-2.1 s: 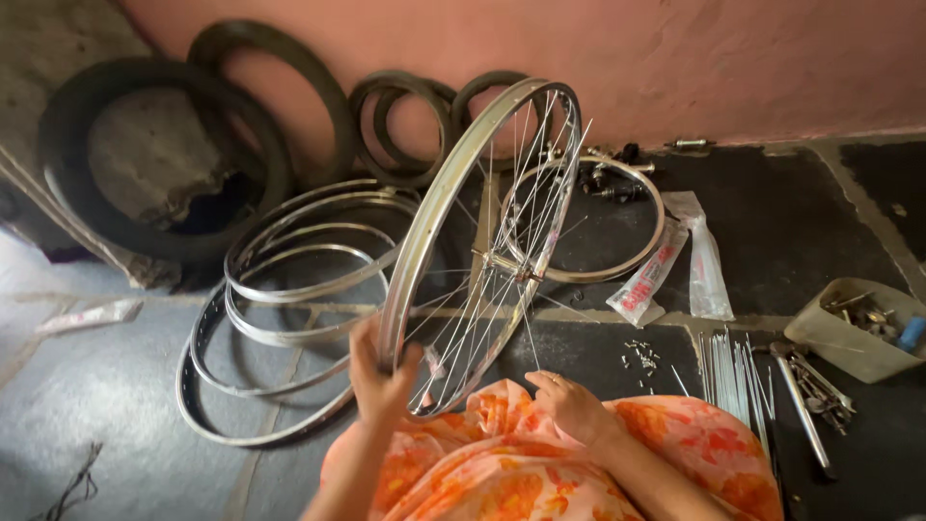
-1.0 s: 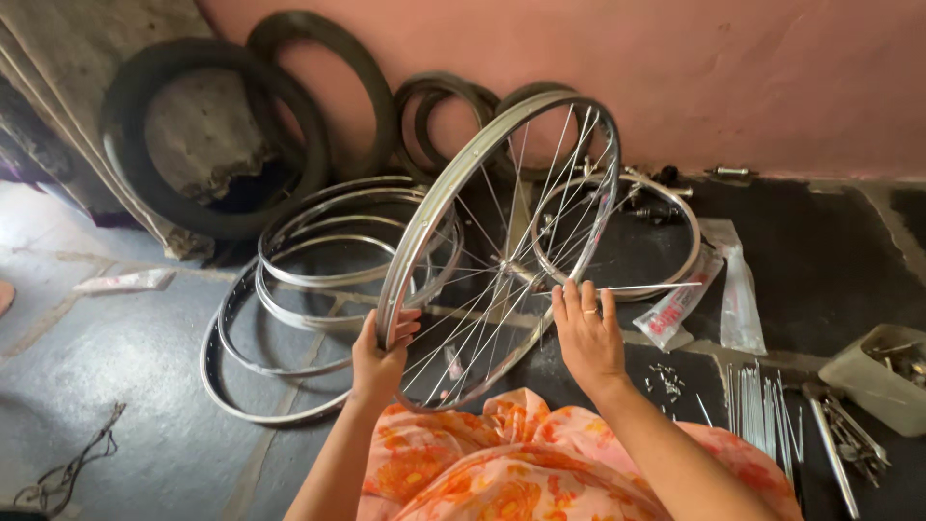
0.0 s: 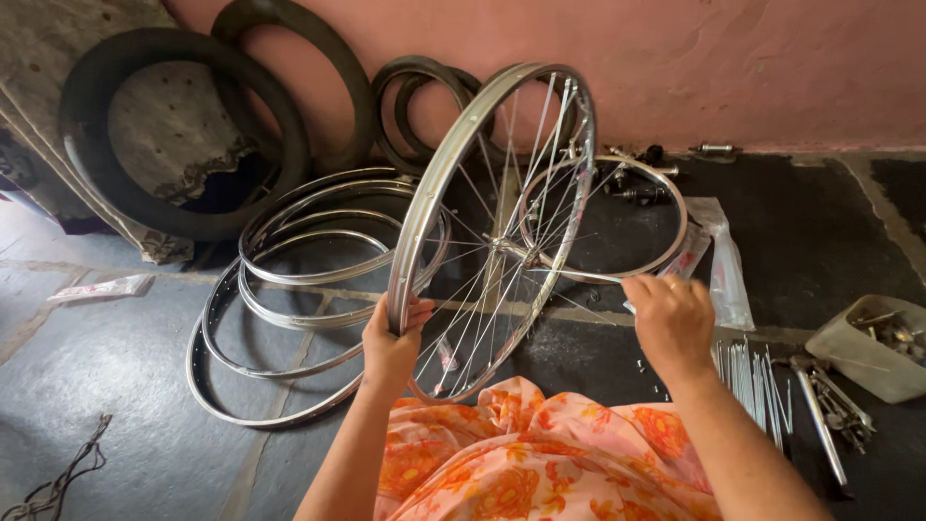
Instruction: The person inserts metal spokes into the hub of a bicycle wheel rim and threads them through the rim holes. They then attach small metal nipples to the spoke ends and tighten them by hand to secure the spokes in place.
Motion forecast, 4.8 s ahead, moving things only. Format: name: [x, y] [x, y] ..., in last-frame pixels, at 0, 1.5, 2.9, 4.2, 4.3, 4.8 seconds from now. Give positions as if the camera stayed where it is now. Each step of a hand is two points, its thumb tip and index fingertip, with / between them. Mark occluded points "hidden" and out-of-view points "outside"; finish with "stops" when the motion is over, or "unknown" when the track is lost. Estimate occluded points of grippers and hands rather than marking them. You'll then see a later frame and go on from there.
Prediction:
spoked bicycle wheel: [495, 236] [474, 225] [512, 233] [494, 244] [495, 249] [496, 267]
left hand: [414, 324]/[414, 299] [399, 282]/[392, 253] [408, 333]/[415, 290] [433, 371]/[400, 311] [436, 309]/[393, 236] [484, 206]/[496, 180]
right hand: [637, 284]/[627, 277] [576, 331]/[576, 324] [536, 207]/[530, 166] [498, 197]/[490, 196] [496, 199]/[487, 199] [495, 222]/[485, 222]

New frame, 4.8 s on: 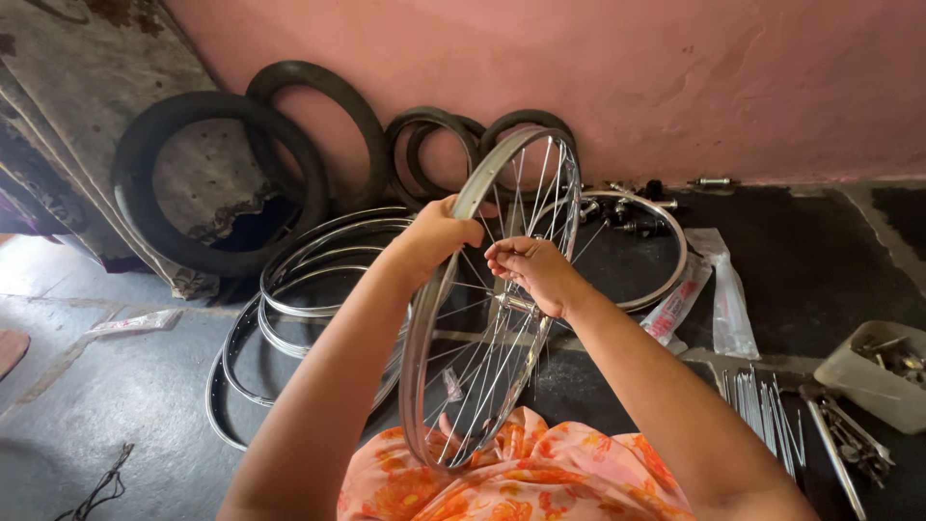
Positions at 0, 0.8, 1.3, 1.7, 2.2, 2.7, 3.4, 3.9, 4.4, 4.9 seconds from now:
spoked bicycle wheel: [493, 294] [495, 281] [484, 274] [483, 273] [549, 289] [562, 298] [563, 307] stops
small metal spoke nipple: hidden hidden hidden [617, 354] hidden hidden [624, 304] [603, 296] [603, 304] [604, 312]
left hand: [479, 234]/[492, 210] [445, 319]/[475, 260] [406, 311]/[443, 250] [420, 309]/[450, 252] [610, 292]/[599, 265] [606, 308]/[619, 308] [601, 305]/[605, 302] [608, 305]/[613, 300] stops
right hand: [493, 250]/[483, 250] [639, 385]/[638, 381] [628, 372]/[635, 380] [615, 354]/[613, 353] [593, 438]/[589, 432] [621, 471]/[619, 465] [643, 310]/[637, 292] [619, 316]/[606, 296] [620, 320]/[607, 302] [617, 330]/[610, 310]

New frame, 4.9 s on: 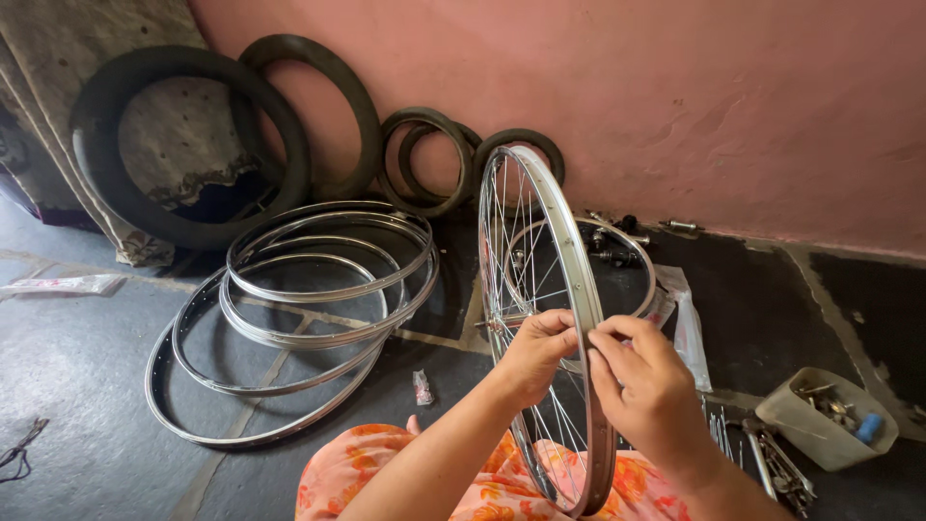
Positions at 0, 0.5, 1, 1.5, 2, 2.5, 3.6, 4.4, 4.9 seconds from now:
left hand: [583, 332]/[588, 328] [583, 335]/[588, 332] [579, 332]/[587, 330] [576, 333]/[591, 329] [570, 340]/[575, 330] [572, 327]/[593, 322] [573, 329]/[590, 334] [566, 340]/[577, 340] [563, 346]/[575, 343]
right hand: [599, 352]/[596, 333] [598, 344]/[594, 330] [604, 353]/[590, 330] [602, 351]/[592, 336] [597, 355]/[591, 342] [598, 352]/[591, 342] [608, 405]/[623, 366] [595, 461]/[605, 437] [594, 462]/[601, 437]

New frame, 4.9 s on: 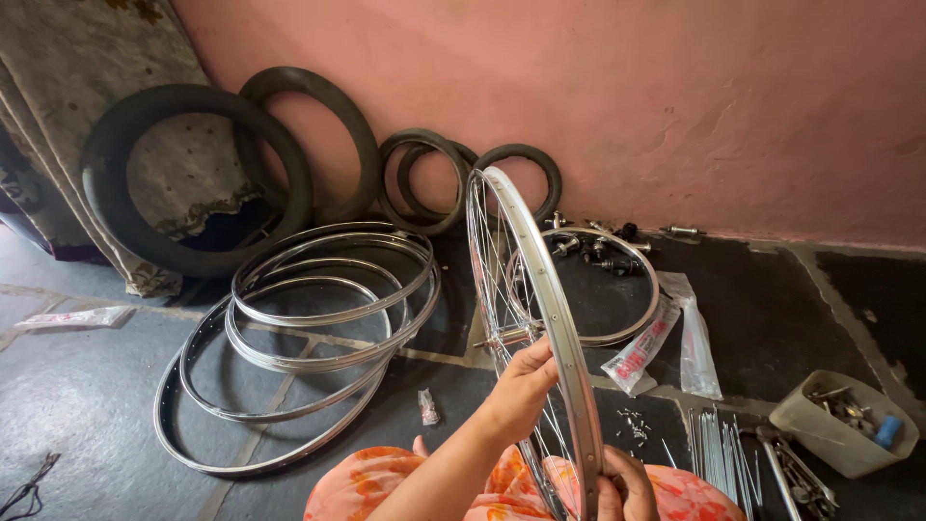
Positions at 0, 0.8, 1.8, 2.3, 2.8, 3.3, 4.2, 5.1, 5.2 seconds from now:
spoked bicycle wheel: [532, 337] [535, 339] [537, 339] [475, 321] [472, 308] [481, 312] [497, 317] [509, 330] [506, 335]
left hand: [566, 361]/[578, 357] [553, 320]/[555, 314] [544, 274]/[559, 267] [434, 335]/[443, 270] [390, 312]/[416, 255] [426, 320]/[445, 265] [440, 345]/[466, 285] [472, 401]/[456, 355] [491, 343]/[494, 299]
right hand: [607, 479]/[612, 452] [609, 476]/[615, 451] [610, 478]/[615, 452] [516, 419]/[504, 406] [532, 278]/[553, 265] [510, 308]/[504, 272] [515, 300]/[520, 306] [506, 309]/[501, 301] [499, 317]/[493, 309]

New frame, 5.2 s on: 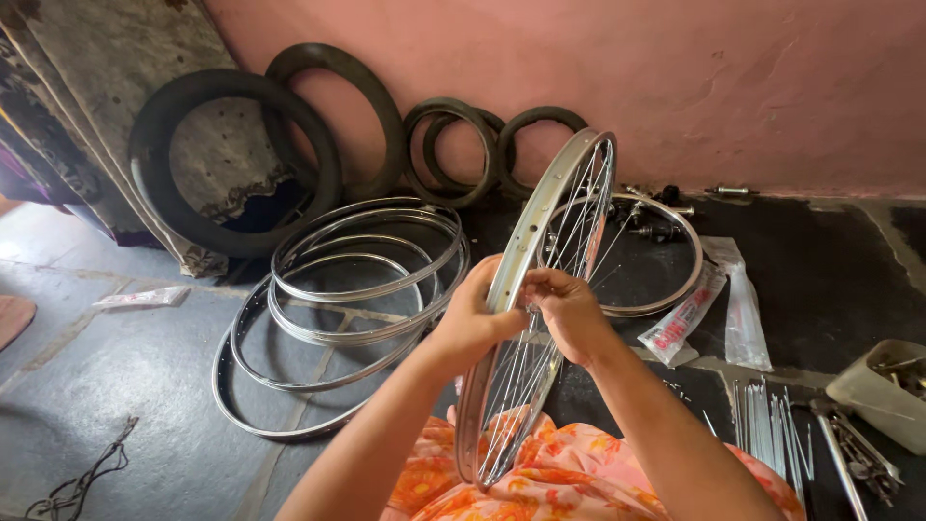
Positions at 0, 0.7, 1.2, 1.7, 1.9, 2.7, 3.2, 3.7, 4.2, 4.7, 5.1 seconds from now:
spoked bicycle wheel: [535, 307] [542, 295] [543, 287] [574, 297] [576, 310] [594, 310] [588, 315] stops
small metal spoke nipple: hidden hidden hidden hidden hidden hidden [687, 396] [638, 341] stops
left hand: [519, 315]/[521, 271] [518, 335]/[523, 317] [515, 344]/[518, 325] [615, 314]/[612, 295] [626, 332]/[637, 319] [629, 340]/[635, 347] stops
right hand: [528, 288]/[521, 281] [651, 390]/[651, 391] [637, 370]/[641, 372] [611, 461]/[603, 454] [605, 470]/[605, 458] [610, 485]/[612, 476] [699, 420]/[696, 406] [641, 349]/[643, 336] [647, 350]/[650, 337] [645, 353]/[649, 343] [643, 358]/[643, 343]

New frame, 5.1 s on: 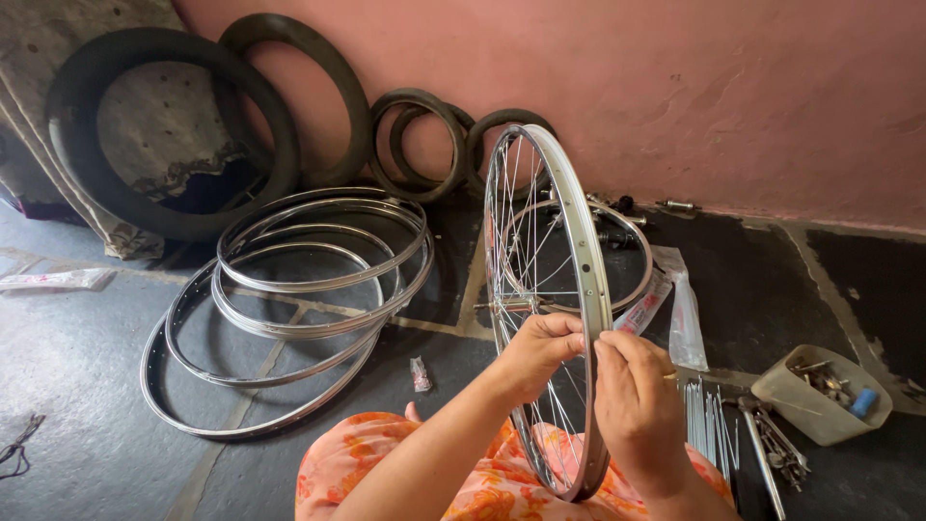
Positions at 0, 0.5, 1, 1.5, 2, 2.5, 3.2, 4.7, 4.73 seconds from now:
spoked bicycle wheel: [544, 308] [540, 308] [538, 310] [536, 309] [535, 309] [531, 310] [532, 306] [491, 274] [491, 276]
left hand: [587, 341]/[594, 336] [581, 340]/[593, 333] [576, 342]/[590, 337] [575, 342]/[589, 340] [571, 343]/[586, 338] [565, 349]/[572, 340] [557, 332]/[576, 326] [421, 309]/[444, 256] [423, 310]/[444, 258]
right hand: [600, 351]/[601, 336] [594, 359]/[591, 339] [595, 367]/[604, 337] [584, 436]/[619, 398] [576, 441]/[608, 408] [572, 444]/[602, 413] [566, 436]/[594, 405] [511, 265]/[499, 226] [510, 266]/[497, 227]

